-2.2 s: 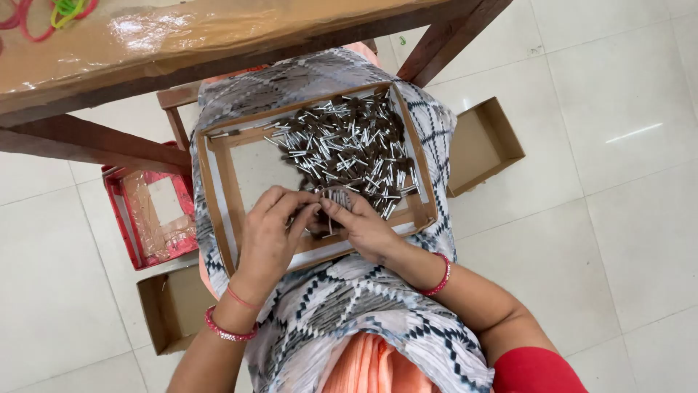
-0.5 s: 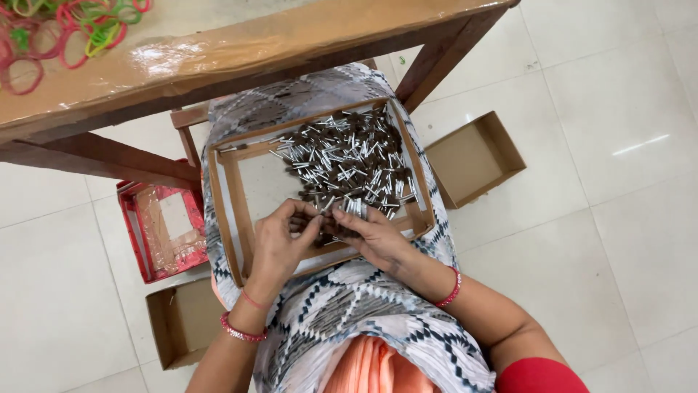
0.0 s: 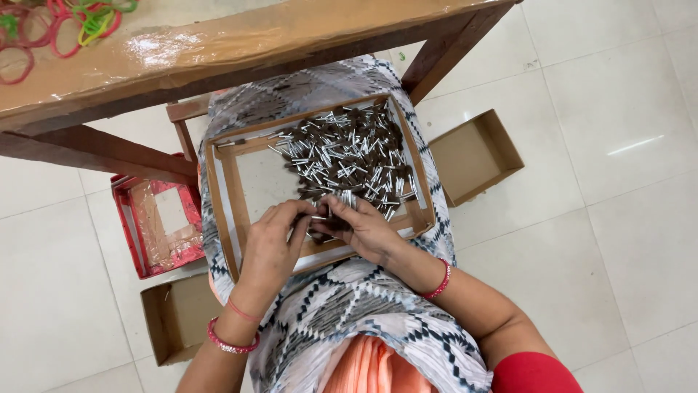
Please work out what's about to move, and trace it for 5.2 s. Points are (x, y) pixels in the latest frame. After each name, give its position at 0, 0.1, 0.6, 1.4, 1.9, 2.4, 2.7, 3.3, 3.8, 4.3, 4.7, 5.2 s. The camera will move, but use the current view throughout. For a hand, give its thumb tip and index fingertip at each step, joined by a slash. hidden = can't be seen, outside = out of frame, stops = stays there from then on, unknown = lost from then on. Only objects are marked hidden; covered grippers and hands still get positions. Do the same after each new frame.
bundle of small metal-stemmed brushes: (340, 209) (334, 213) (350, 201) (346, 204) (377, 197) (351, 199) (353, 198) (344, 207) (343, 228) (359, 200) (341, 215) (353, 239)
left hand: (304, 217)/(305, 206) (309, 210)/(312, 200) (294, 224)/(284, 212) (326, 221)/(318, 210) (315, 222)/(310, 212) (321, 220)/(317, 196) (325, 222)/(323, 201) (322, 209)/(323, 198) (337, 248)/(354, 205) (306, 232)/(299, 215) (319, 230)/(315, 220) (352, 261)/(361, 216)
right hand: (339, 196)/(328, 201) (328, 210)/(318, 209) (345, 197)/(338, 201) (338, 205)/(328, 198) (368, 197)/(362, 189) (343, 197)/(333, 191) (346, 197)/(336, 192) (336, 210)/(324, 203) (333, 223)/(324, 215) (349, 199)/(343, 192) (333, 218)/(325, 210) (339, 237)/(326, 222)

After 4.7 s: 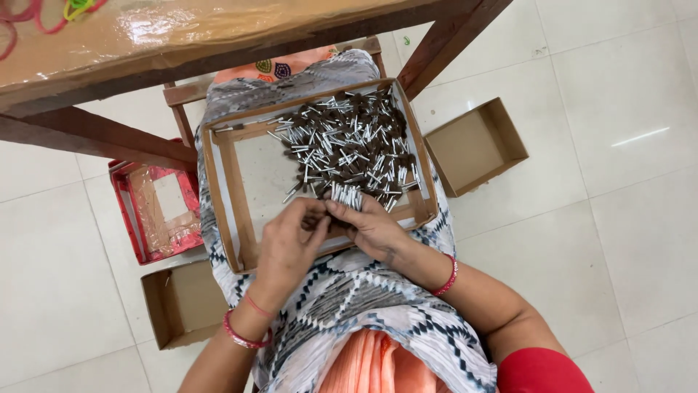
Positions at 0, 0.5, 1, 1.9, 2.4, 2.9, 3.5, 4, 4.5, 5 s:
bundle of small metal-stemmed brushes: (344, 203) (355, 227) (397, 188) (414, 168) (398, 184) (436, 166) (382, 194) (372, 201) (378, 187) (359, 203)
left hand: (321, 218)/(318, 207) (354, 250)/(364, 204) (336, 164)/(339, 149) (348, 210)/(340, 203) (341, 203)/(335, 193) (387, 207)/(372, 195) (369, 203)/(363, 188) (342, 197)/(348, 183) (349, 219)/(346, 208) (343, 198)/(349, 168)
right hand: (335, 206)/(328, 198) (341, 225)/(328, 210) (395, 177)/(387, 180) (406, 161)/(395, 161) (396, 173)/(385, 175) (433, 155)/(422, 158) (370, 193)/(359, 186) (369, 189)/(350, 191) (372, 183)/(359, 177) (349, 209)/(336, 201)

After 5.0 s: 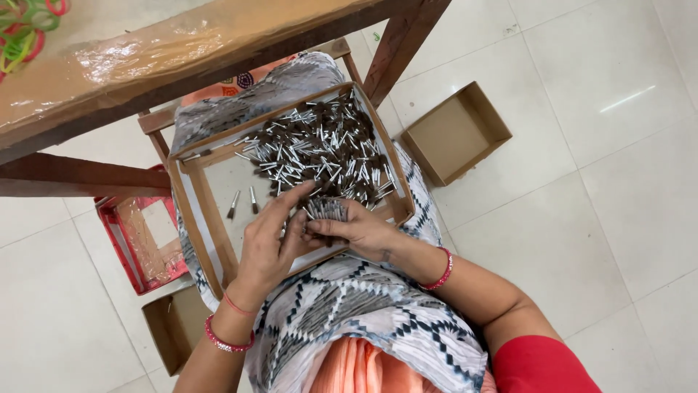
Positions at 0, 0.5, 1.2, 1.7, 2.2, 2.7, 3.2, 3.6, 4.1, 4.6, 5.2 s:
bundle of small metal-stemmed brushes: (325, 216) (321, 219) (323, 218) (315, 210) (322, 210) (317, 211) (322, 203) (335, 201) (314, 217) (344, 203) (371, 186)
left hand: (305, 215)/(306, 184) (295, 207)/(299, 184) (327, 255)/(315, 195) (274, 210)/(264, 201) (282, 208)/(274, 197) (302, 221)/(291, 208) (283, 215)/(277, 201) (273, 225)/(269, 214) (295, 229)/(284, 220) (278, 220)/(270, 213) (316, 219)/(304, 206)
right hand: (318, 222)/(307, 216) (312, 231)/(305, 231) (316, 220)/(309, 219) (301, 206)/(298, 209) (311, 208)/(307, 209) (308, 210)/(300, 205) (317, 195)/(307, 198) (323, 200)/(317, 202) (305, 219)/(297, 216) (333, 199)/(330, 193) (362, 176)/(354, 178)

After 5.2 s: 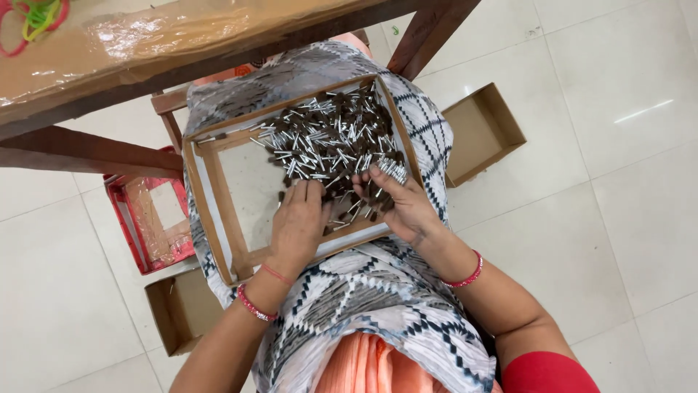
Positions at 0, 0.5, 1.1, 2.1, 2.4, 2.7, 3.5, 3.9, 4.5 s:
bundle of small metal-stemmed brushes: (387, 180) (350, 202) (348, 204) (335, 214) (338, 204) (338, 216) (338, 212) (338, 230) (347, 197)
left hand: (329, 210)/(318, 196) (332, 215)/(327, 201) (308, 200)/(302, 192) (317, 207)/(314, 191) (315, 214)/(312, 203) (327, 226)/(336, 205) (345, 244)/(342, 181) (349, 249)/(354, 201) (279, 215)/(273, 200)
right hand: (379, 170)/(370, 171) (339, 201)/(333, 191) (337, 200)/(328, 196) (321, 223)/(312, 217) (330, 203)/(320, 200) (320, 226)/(312, 213) (325, 214)/(316, 208) (324, 227)/(314, 214) (330, 199)/(328, 197)

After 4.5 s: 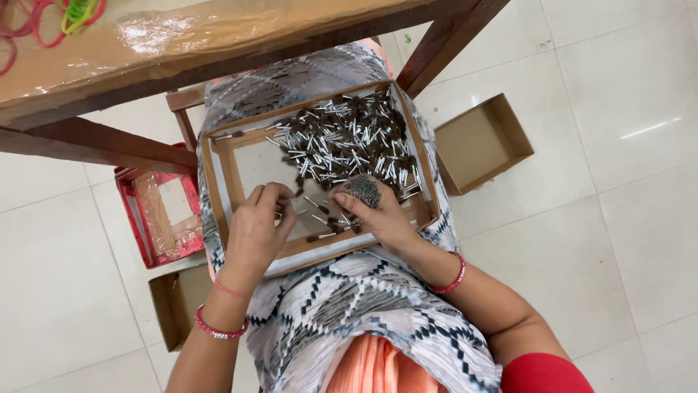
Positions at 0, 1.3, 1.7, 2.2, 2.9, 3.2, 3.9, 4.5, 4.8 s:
bundle of small metal-stemmed brushes: (360, 194) (359, 195) (369, 196) (382, 184) (404, 175) (397, 186) (377, 195) (361, 206) (364, 217)
left hand: (292, 210)/(288, 194) (337, 208)/(329, 192) (318, 226)/(319, 211) (320, 232)/(320, 216) (355, 197)/(335, 181) (340, 187)/(333, 179) (343, 214)/(343, 203) (366, 234)/(365, 168) (371, 246)/(377, 193)
right hand: (344, 196)/(341, 194) (347, 200)/(342, 191) (356, 200)/(355, 192) (370, 185)/(361, 184) (399, 168)/(391, 167) (393, 179)/(385, 177) (367, 189)/(359, 186) (349, 219)/(342, 210) (348, 222)/(338, 204)

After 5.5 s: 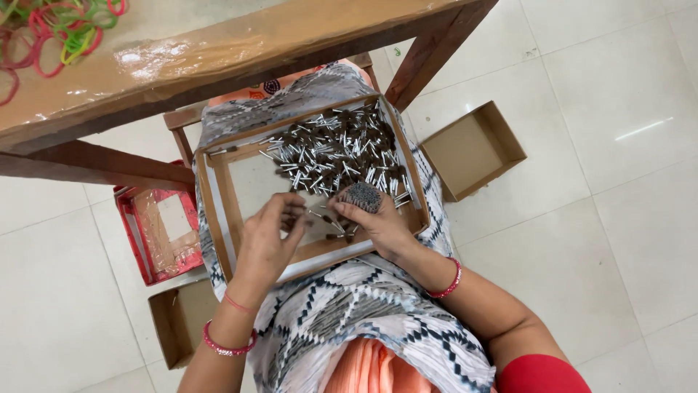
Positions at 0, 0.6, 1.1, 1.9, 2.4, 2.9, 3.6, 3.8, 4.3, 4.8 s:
bundle of small metal-stemmed brushes: (358, 201) (358, 207) (360, 206) (363, 203) (356, 208) (355, 203) (350, 205) (348, 209) (351, 233) (350, 211)
left hand: (302, 215)/(296, 201) (308, 201)/(304, 186) (309, 193)/(322, 175) (340, 241)/(347, 220) (324, 204)/(328, 187) (335, 218)/(336, 207) (325, 209)/(319, 201) (349, 237)/(329, 173) (357, 252)/(368, 207) (284, 196)/(278, 184)
right hand: (345, 206)/(341, 199) (343, 209)/(340, 204) (350, 206)/(345, 204) (350, 201)/(343, 200) (337, 220)/(336, 205) (349, 197)/(339, 196) (335, 218)/(329, 210) (338, 215)/(334, 205) (337, 236)/(327, 210) (338, 210)/(334, 206)

